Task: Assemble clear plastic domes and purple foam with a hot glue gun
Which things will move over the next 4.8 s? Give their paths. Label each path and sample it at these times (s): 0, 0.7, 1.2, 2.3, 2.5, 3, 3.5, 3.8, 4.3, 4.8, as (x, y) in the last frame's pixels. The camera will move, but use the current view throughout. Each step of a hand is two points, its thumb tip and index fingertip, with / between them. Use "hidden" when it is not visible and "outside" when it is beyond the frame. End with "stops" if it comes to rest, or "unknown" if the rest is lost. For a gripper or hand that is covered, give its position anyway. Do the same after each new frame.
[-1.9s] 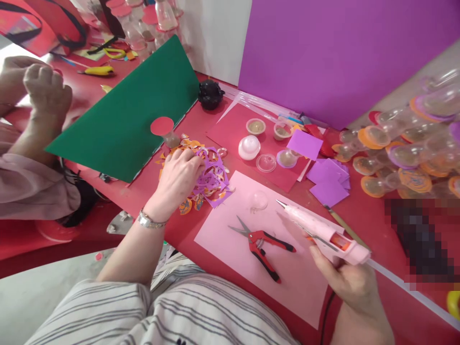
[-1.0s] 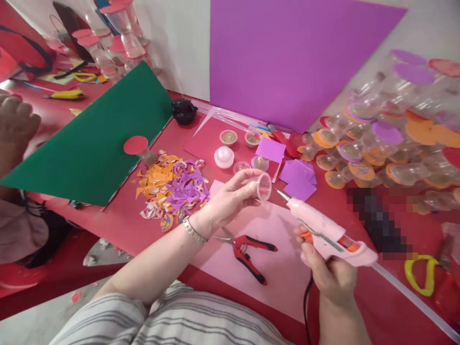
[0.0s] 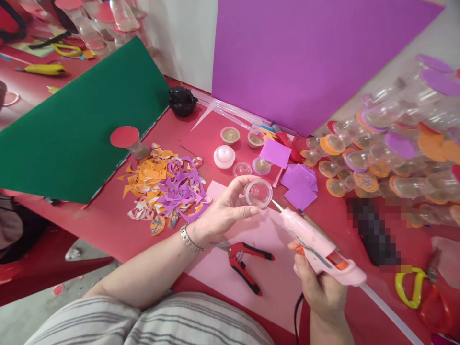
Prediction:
left hand: (264, 211)/(258, 184) (264, 212)/(259, 183) (263, 214)/(260, 185) (263, 216)/(263, 187) (263, 216)/(265, 188) (263, 213)/(263, 186) (262, 213)/(260, 184) (264, 214)/(261, 186) (265, 214)/(264, 188) (266, 220)/(266, 191)
right hand: (296, 254)/(291, 247) (295, 252)/(292, 249) (296, 253)/(294, 250) (294, 252)/(295, 256) (295, 250)/(294, 252) (292, 251)/(294, 256) (291, 251)/(293, 255) (291, 252)/(293, 257) (289, 250)/(294, 255) (292, 250)/(290, 250)

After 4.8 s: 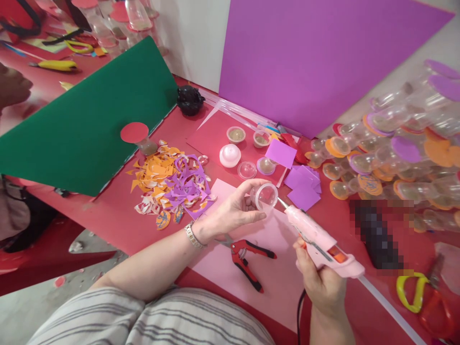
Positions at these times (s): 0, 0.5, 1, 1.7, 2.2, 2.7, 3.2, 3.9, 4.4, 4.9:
left hand: (271, 217)/(271, 189) (267, 217)/(268, 191) (263, 211)/(267, 191) (264, 211)/(266, 193) (265, 214)/(268, 195) (264, 211)/(265, 190) (268, 218)/(271, 198) (270, 216)/(270, 199) (270, 214)/(266, 195) (266, 211)/(266, 194)
right hand: (295, 249)/(292, 248) (296, 253)/(292, 244) (298, 250)/(293, 247) (298, 251)/(293, 257) (296, 252)/(295, 254) (295, 251)/(295, 265) (299, 250)/(297, 261) (300, 251)/(296, 247) (297, 250)/(295, 254) (297, 249)/(295, 257)

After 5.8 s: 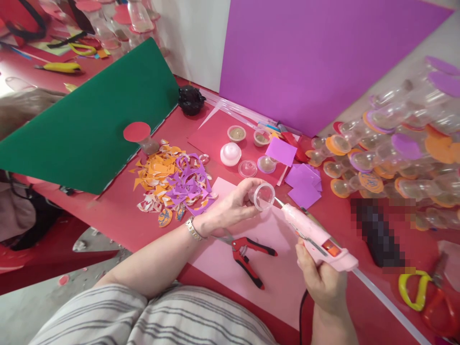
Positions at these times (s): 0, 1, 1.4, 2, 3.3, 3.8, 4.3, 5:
left hand: (264, 211)/(267, 191) (267, 207)/(264, 191) (268, 212)/(266, 193) (266, 209)/(265, 190) (261, 204)/(261, 183) (264, 208)/(265, 187) (264, 208)/(266, 189) (260, 209)/(266, 193)
right hand: (296, 246)/(298, 263) (296, 244)/(292, 248) (297, 245)/(293, 250) (297, 245)/(296, 257) (296, 245)/(291, 244) (298, 246)/(294, 250) (296, 245)/(293, 248) (295, 244)/(298, 260)

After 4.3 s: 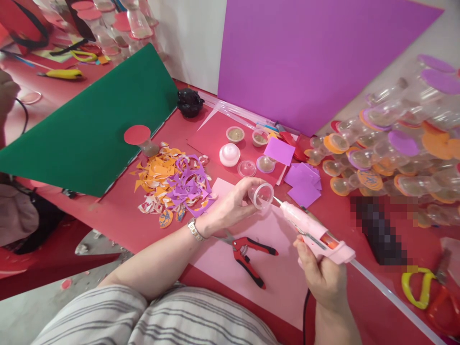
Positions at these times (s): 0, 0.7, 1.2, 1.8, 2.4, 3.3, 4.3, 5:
right hand: (296, 244)/(293, 247) (295, 243)/(299, 259) (292, 244)/(298, 259) (302, 247)/(293, 241) stops

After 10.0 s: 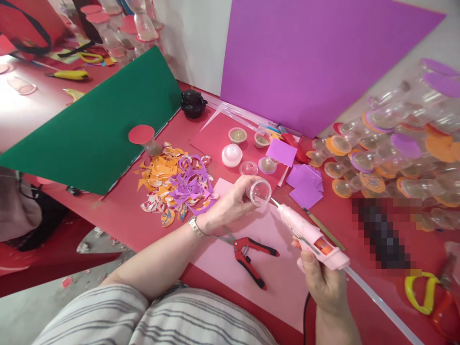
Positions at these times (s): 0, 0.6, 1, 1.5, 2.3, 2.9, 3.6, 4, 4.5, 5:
left hand: (260, 203)/(264, 186) (258, 208)/(268, 192) (261, 206)/(269, 196) (259, 206)/(268, 191) (262, 208)/(265, 189) (261, 205)/(270, 191) (260, 205)/(271, 189) (261, 206)/(271, 190) (259, 207)/(273, 192) (258, 204)/(269, 186)
right hand: (298, 251)/(293, 241) (300, 248)/(296, 242) (299, 246)/(298, 242) (298, 245)/(297, 242) (293, 246)/(292, 246) (296, 248)/(294, 244) (297, 247)/(298, 249) stops

